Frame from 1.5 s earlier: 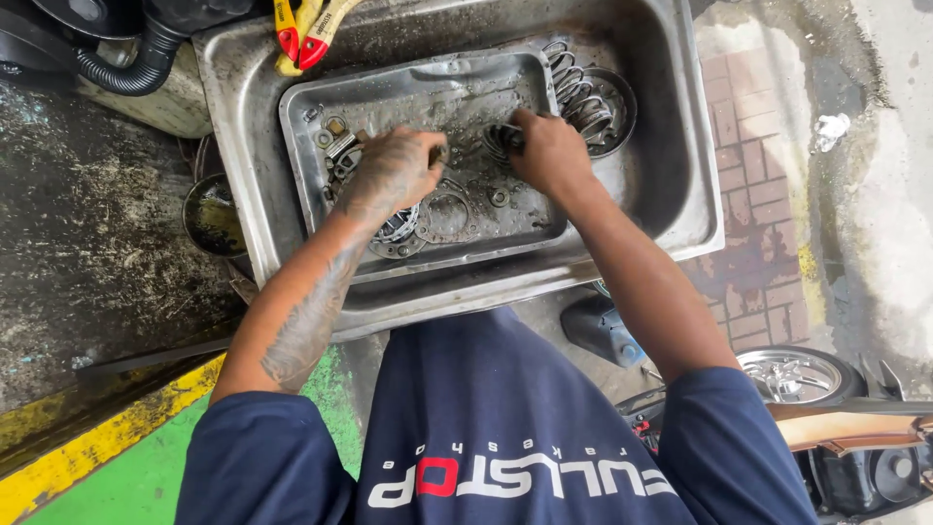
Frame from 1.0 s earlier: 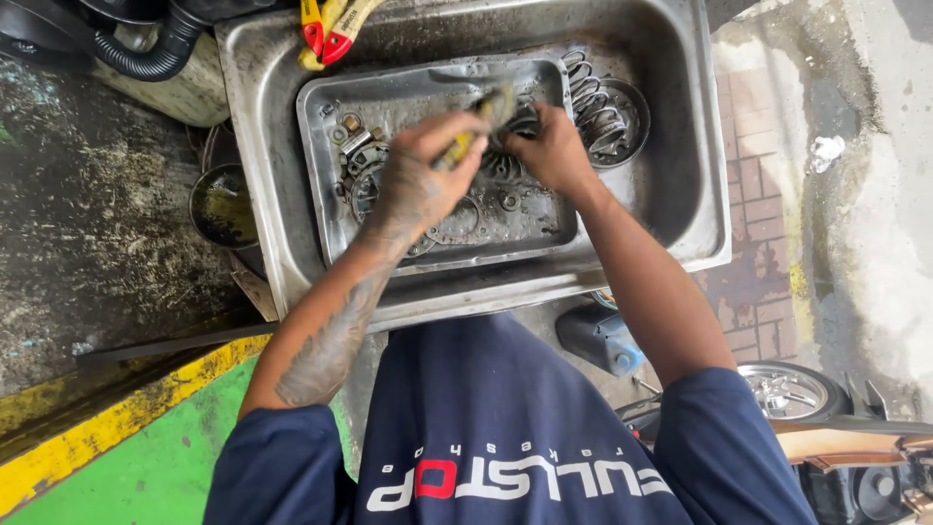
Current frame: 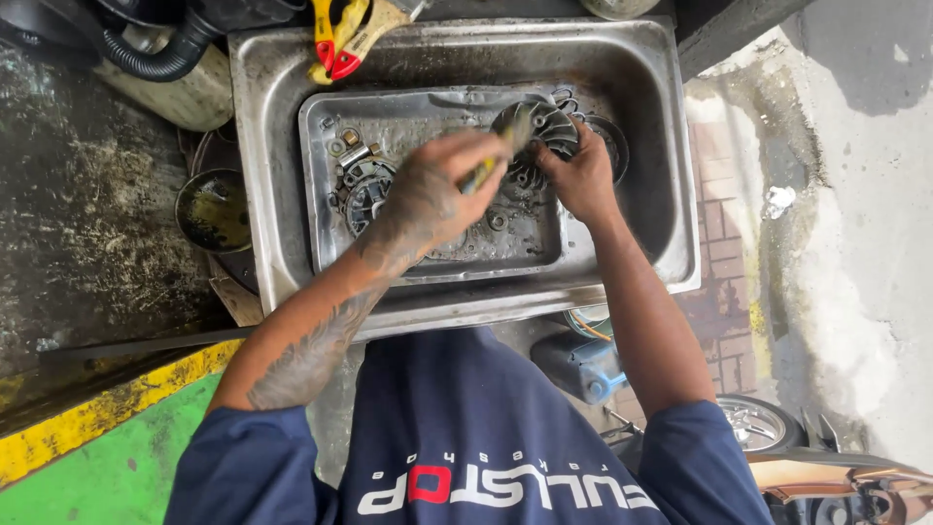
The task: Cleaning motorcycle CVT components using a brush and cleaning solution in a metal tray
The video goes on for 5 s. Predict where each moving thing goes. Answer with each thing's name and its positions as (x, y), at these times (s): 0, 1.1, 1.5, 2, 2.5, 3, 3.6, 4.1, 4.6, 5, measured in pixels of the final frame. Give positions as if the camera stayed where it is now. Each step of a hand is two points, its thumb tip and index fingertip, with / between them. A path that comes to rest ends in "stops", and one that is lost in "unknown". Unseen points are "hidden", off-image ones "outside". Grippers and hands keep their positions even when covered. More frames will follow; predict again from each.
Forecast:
yellow-handled cleaning brush: (496, 155) (488, 141) (471, 140) (435, 130) (447, 179) (469, 155) (470, 160) (460, 172) (435, 166) (444, 176)
finned drive face disc: (534, 139) (515, 116) (508, 126) (520, 171) (503, 169) (496, 172) (496, 173) (491, 169) stops
left hand: (496, 169)/(506, 161) (492, 159)/(498, 153) (483, 155)/(489, 146) (451, 156)/(468, 152) (448, 196)/(455, 183) (473, 175)/(480, 169) (478, 181)/(482, 174) (465, 180)/(468, 175) (455, 168)/(457, 168) (449, 170)/(457, 170)
right hand: (524, 150)/(532, 136) (515, 136)/(515, 117) (501, 139)/(505, 119) (521, 173)/(520, 153) (512, 184)/(507, 159) (484, 182)/(491, 163) (489, 184)/(491, 170) (488, 176)/(491, 161) stops

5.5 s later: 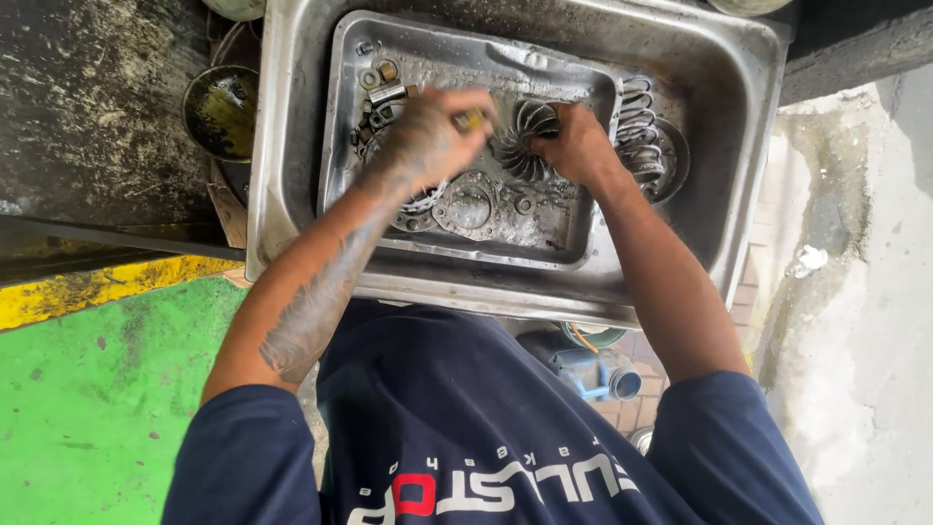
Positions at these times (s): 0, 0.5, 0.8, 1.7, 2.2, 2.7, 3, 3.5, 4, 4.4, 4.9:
yellow-handled cleaning brush: (472, 121) (451, 104) (473, 135) (501, 131) (510, 128) (511, 121) (497, 121) (484, 128) (480, 137) (459, 102) (462, 101)
left hand: (488, 127)/(498, 125) (470, 120)/(477, 117) (476, 150)/(486, 146) (495, 153)/(512, 145) (510, 141)/(519, 138) (506, 132)/(515, 129) (498, 135)/(504, 135) (495, 134)/(503, 133) (492, 137)/(501, 134) (475, 133)/(489, 127) (478, 124)/(486, 121)
right hand: (528, 146)/(536, 139) (533, 150)/(546, 136) (528, 143)/(533, 110) (514, 134)/(522, 125) (533, 134)/(527, 116) (527, 135)/(527, 122) (528, 134)/(527, 125) (522, 136)/(522, 121) (523, 138)/(523, 127) (512, 141)/(521, 129) (518, 136)/(521, 118)

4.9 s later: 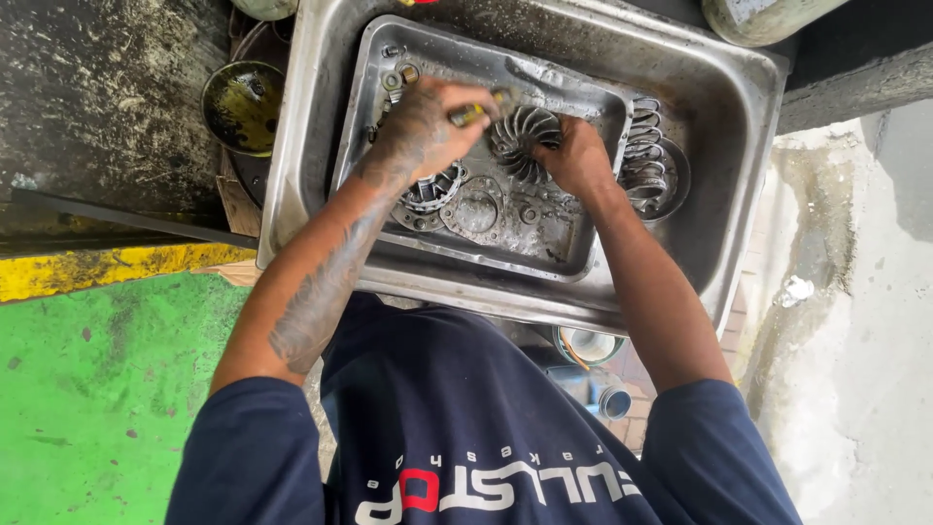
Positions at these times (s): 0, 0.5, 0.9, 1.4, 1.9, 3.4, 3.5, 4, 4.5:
yellow-handled cleaning brush: (480, 111) (476, 120) (490, 162) (528, 148) (505, 130) (313, 239) (313, 249) (381, 184) (519, 98)
finned drive face disc: (528, 144) (530, 144) (541, 145) (558, 99) (551, 116) (700, 161) stops
round ribbed variator pulley: (427, 179) (427, 179) (427, 179) (427, 179) (427, 179) (427, 179) (426, 164) (534, 133) (610, 180)
left hand: (493, 134)/(501, 131) (485, 126)/(497, 123) (492, 166)/(498, 165) (533, 157)/(549, 154) (514, 138)/(528, 128) (315, 252)/(312, 236) (319, 254)/(315, 247) (400, 193)/(393, 174) (525, 123)/(537, 112)
right hand: (528, 149)/(532, 132) (528, 148)/(533, 134) (513, 200)/(524, 107) (582, 72)/(560, 80) (599, 97)/(573, 120) (464, 175)/(472, 119) (422, 169)/(442, 117) (520, 149)/(538, 105) (600, 192)/(639, 153)

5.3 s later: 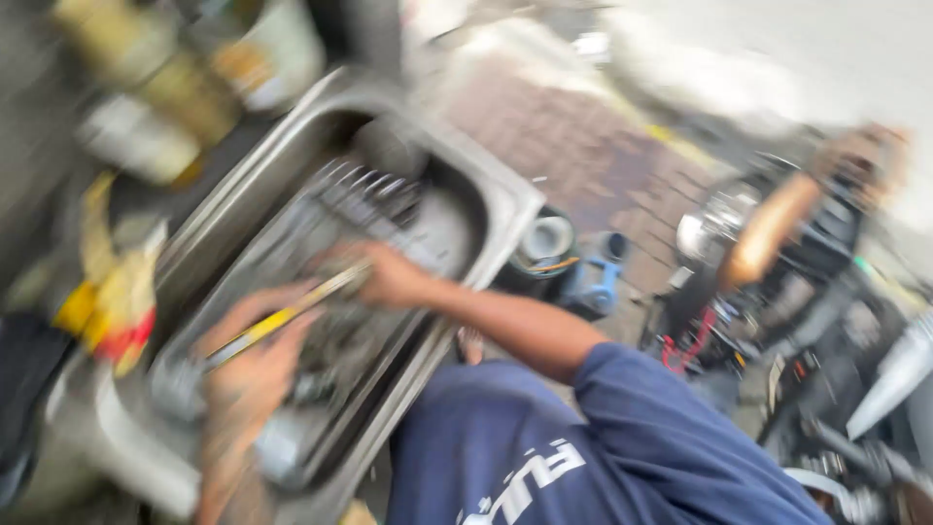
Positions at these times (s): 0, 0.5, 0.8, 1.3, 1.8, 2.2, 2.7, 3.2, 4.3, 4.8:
yellow-handled cleaning brush: (296, 309) (293, 315) (291, 318) (288, 322) (213, 332) (225, 330) (221, 334) (296, 324) (183, 333) (205, 317)
round ribbed variator pulley: (343, 277) (333, 255) (345, 265) (349, 254) (333, 277) (326, 279) (333, 279) (342, 255) (348, 263) (333, 243)
right hand: (328, 303)/(315, 267) (328, 285)/(309, 237) (340, 290)/(337, 256) (344, 282)/(330, 233) (313, 304)/(312, 270) (321, 291)/(307, 267) (345, 288)/(308, 261) (349, 252)/(340, 230) (322, 258)/(325, 243) (303, 219)/(311, 223)

